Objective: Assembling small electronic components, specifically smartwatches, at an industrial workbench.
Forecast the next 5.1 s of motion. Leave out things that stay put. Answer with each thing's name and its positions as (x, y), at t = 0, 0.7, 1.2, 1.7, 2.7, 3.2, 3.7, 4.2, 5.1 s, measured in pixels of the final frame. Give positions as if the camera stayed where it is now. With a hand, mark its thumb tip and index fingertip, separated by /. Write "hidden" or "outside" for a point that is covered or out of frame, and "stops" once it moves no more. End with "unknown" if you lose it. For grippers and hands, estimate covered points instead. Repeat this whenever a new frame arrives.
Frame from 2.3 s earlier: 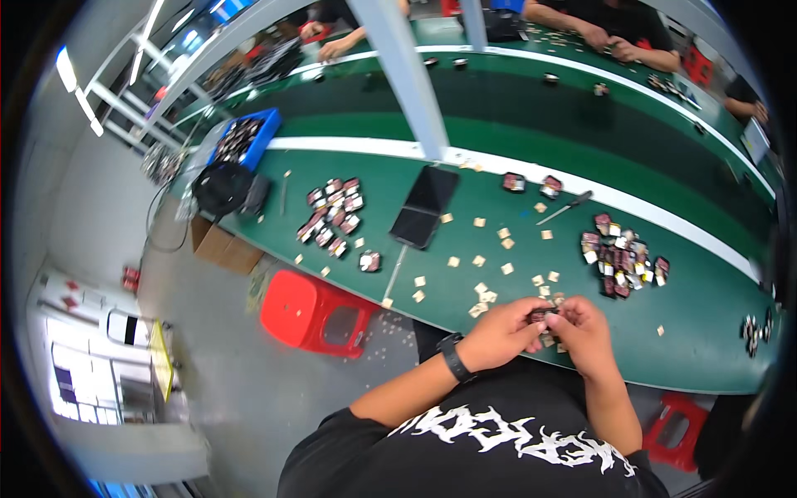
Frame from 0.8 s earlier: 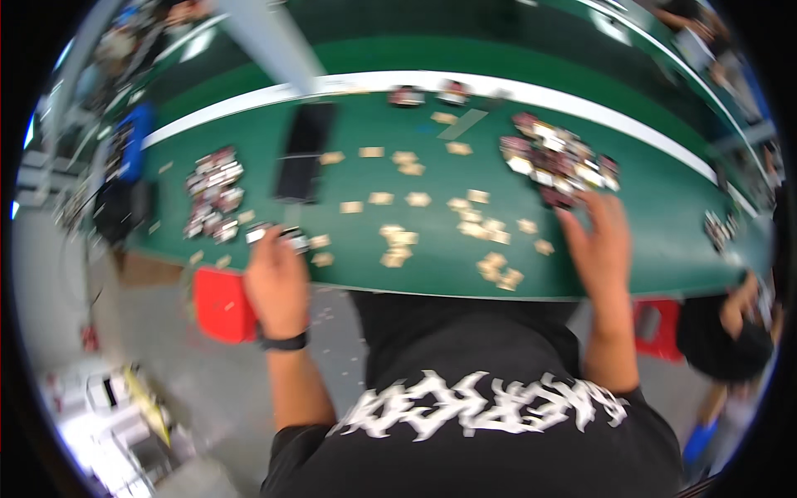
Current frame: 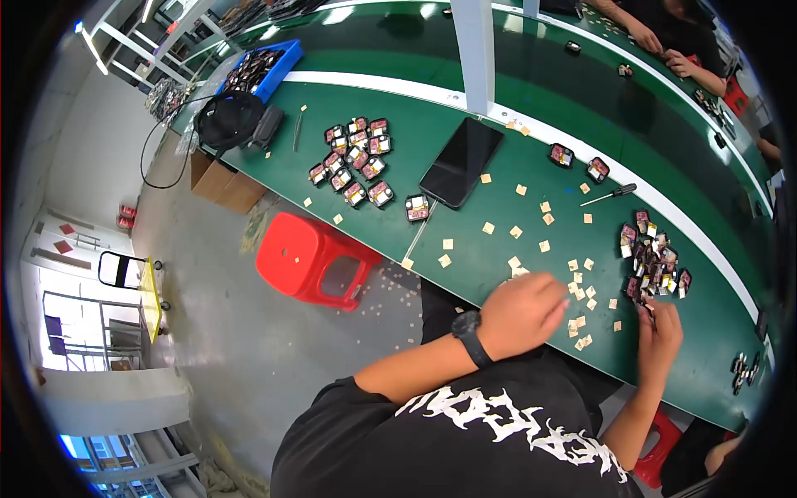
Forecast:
black smartwatch case with battery: (644, 303) (558, 289) (559, 296) (559, 299) (561, 311) stops
metal tweezers: hidden (594, 323) (583, 328) (574, 308) (579, 329) (584, 317) (589, 321) (583, 321) (592, 296)
left hand: (561, 307)/(561, 292) (557, 291)/(561, 275) (559, 309)/(565, 278) (557, 310)/(566, 279) (552, 314)/(566, 302) (551, 311)/(570, 296) (553, 313)/(570, 296) (551, 325)/(569, 298) (557, 322)/(575, 295)
right hand: (645, 312)/(649, 303) (585, 327)/(590, 327) (569, 322)/(586, 340) (582, 322)/(588, 320) (569, 338)/(570, 318) (574, 320)/(575, 312) (571, 320)/(572, 314) (566, 319)/(566, 317) (564, 312)/(568, 312)

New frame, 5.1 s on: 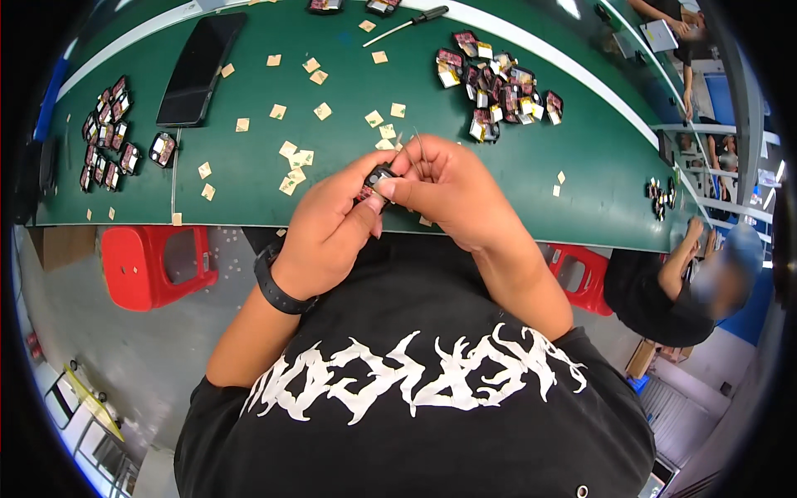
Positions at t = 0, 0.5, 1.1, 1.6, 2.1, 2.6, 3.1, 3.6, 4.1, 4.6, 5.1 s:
black smartwatch case with battery: (379, 183) (375, 186) (380, 179) (186, 157) (168, 149) stops
black smartwatch case with battery: hidden hidden hidden (490, 125) (416, 191) (392, 179) (405, 190) (403, 190) (402, 191) (394, 186) (394, 189)
metal tweezers: (417, 147) (420, 158) (423, 172) (433, 184) (443, 197) (455, 189) (439, 197) (427, 197) (433, 205) (426, 208) (421, 195)
left hand: (378, 198)/(392, 154) (375, 196)/(382, 167) (360, 174)/(381, 156) (179, 159)/(171, 143) (410, 200)/(420, 161) (398, 187)/(396, 150) (399, 194)/(402, 159) (395, 194)/(405, 164) (395, 194)/(405, 164) (392, 193)/(392, 171) (393, 194)/(393, 172)
right hand: (384, 182)/(392, 179) (384, 183)/(403, 186) (413, 185)/(417, 170) (466, 134)/(506, 128) (418, 223)/(423, 166) (434, 187)/(462, 207) (443, 206)/(445, 204) (438, 206)/(442, 210) (435, 210)/(436, 205) (422, 212)/(416, 193) (419, 204)/(417, 197)

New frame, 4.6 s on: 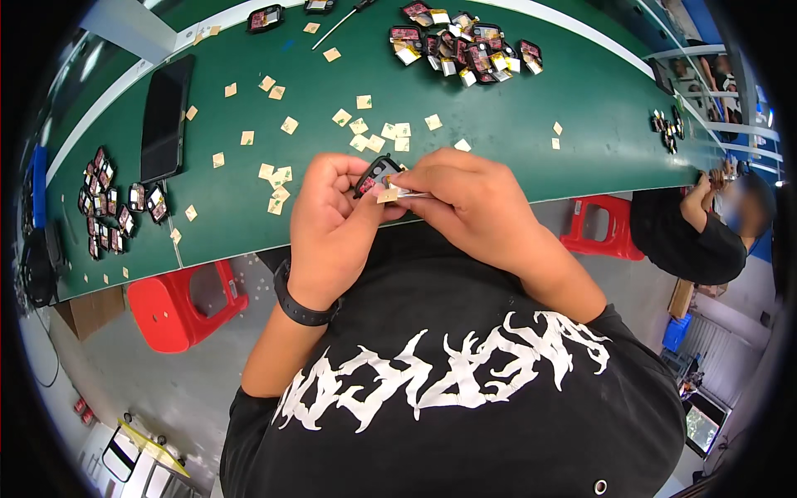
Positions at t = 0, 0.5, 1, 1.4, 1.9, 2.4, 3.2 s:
black smartwatch case with battery: (377, 181) (378, 183) (372, 176) (370, 181) (367, 203) (369, 232) (266, 207)
metal tweezers: (415, 195) (407, 183) (418, 169) (428, 147) (423, 169) (430, 196) (446, 165)
left hand: (377, 188)/(372, 166) (379, 188)/(374, 167) (371, 182)/(374, 165) (364, 188)/(368, 167) (373, 220)/(369, 181) (356, 234)/(375, 198) (262, 213)/(263, 183)
right hand: (412, 200)/(400, 183) (406, 192)/(404, 185) (392, 181)/(388, 183) (384, 168)/(394, 161) (383, 201)/(397, 195) (389, 226)/(399, 218) (434, 182)/(447, 155)

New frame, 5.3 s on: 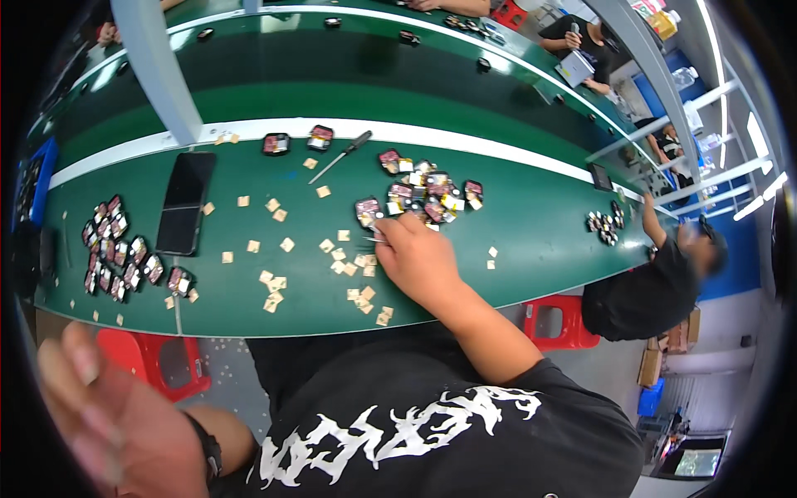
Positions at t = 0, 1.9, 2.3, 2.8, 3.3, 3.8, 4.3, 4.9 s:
black smartwatch case with battery: (369, 214) (332, 283) (323, 275) (323, 278) (316, 275) (318, 281) (320, 279) (308, 273)
metal tweezers: (371, 242) (383, 291) (358, 281) (335, 285) (356, 299) (351, 286) (361, 274) (344, 261)
right hand: (378, 243)/(377, 226) (377, 302)/(375, 288) (366, 297)/(372, 288) (347, 297)/(355, 288) (351, 302)/(352, 283) (346, 294)/(339, 280) (334, 284)/(339, 283) (325, 274)/(329, 281)

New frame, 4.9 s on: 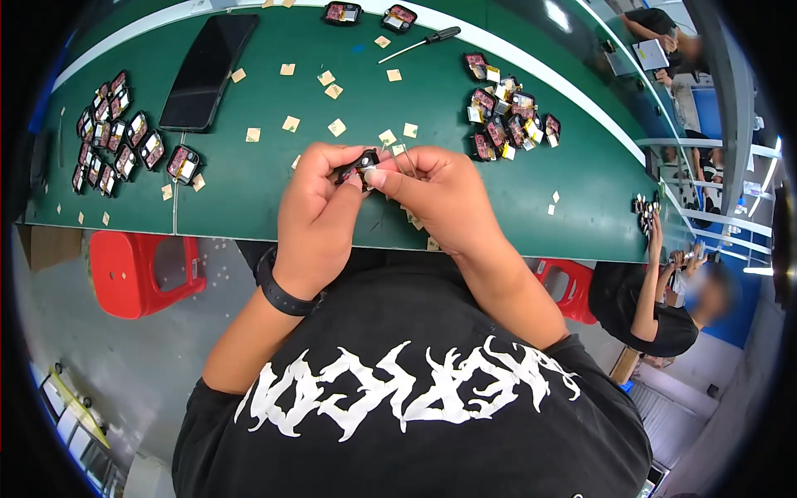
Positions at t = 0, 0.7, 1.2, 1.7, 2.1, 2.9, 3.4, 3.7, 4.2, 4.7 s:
black smartwatch case with battery: (357, 169) (350, 174) (352, 174) (368, 199) (400, 218) (199, 160) stops
black smartwatch case with battery: (483, 146) (483, 146) (483, 146) (483, 146) (483, 146) (478, 145) (427, 182) (416, 191) (414, 200) (414, 197)
metal tweezers: (405, 163) (408, 152) (396, 162) hidden hidden (472, 171) (437, 213) (462, 214) (441, 212) (438, 212)
left hand: (356, 179)/(367, 153) (340, 181)/(353, 154) (340, 173)/(357, 146) (371, 212)/(377, 188) (383, 218)/(408, 183) (182, 152)/(177, 137) (413, 191)/(422, 163) (408, 203)/(415, 170) (406, 213)/(417, 183) (405, 210)/(415, 182)
right hand: (378, 175)/(379, 184) (364, 171)/(386, 179) (360, 179)/(373, 177) (381, 204)/(394, 211) (431, 216)/(435, 218) (482, 176)/(485, 153) (449, 223)/(447, 199) (452, 216)/(461, 217) (450, 225)/(453, 220) (450, 224)/(448, 213)

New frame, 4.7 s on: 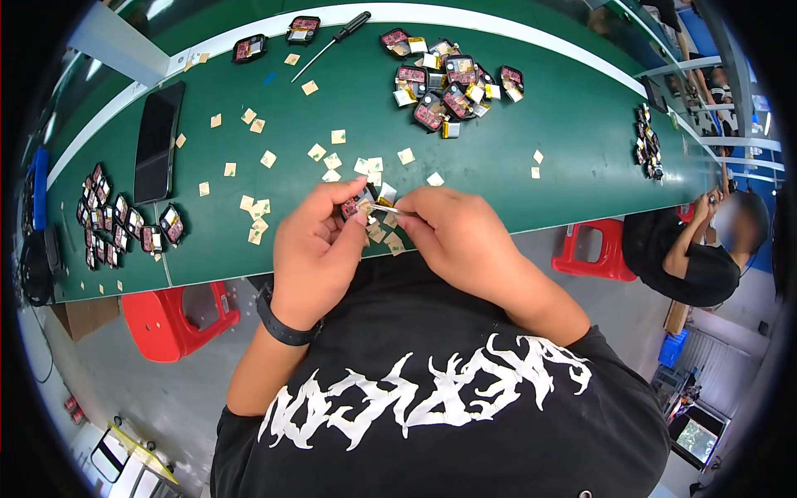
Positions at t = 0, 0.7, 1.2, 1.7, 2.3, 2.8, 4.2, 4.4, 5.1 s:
black smartwatch case with battery: (359, 203) (349, 201) (346, 202) (347, 200) (348, 201) (351, 210) (372, 223) (372, 225) (363, 226)
metal tweezers: (392, 210) (395, 184) (385, 187) (397, 198) (408, 182) (384, 171) (393, 251) (397, 259) (416, 263)
small yellow adhesive backing square: hidden (389, 166) (380, 177) (373, 188) (387, 149) (362, 160) (365, 252) (370, 265) (391, 262)
left hand: (358, 217)/(362, 185) (348, 207)/(349, 185) (342, 203)/(342, 190) (350, 206)/(346, 190) (350, 211)/(351, 194) (355, 220)/(356, 200) (363, 228)/(383, 193) (367, 230)/(387, 199) (351, 221)/(374, 199)
right hand: (407, 220)/(405, 209) (378, 201)/(383, 194) (372, 206)/(374, 199) (375, 205)/(375, 196) (364, 199)/(379, 200) (358, 205)/(383, 201) (403, 230)/(404, 222) (408, 237)/(397, 223) (398, 250)/(388, 232)

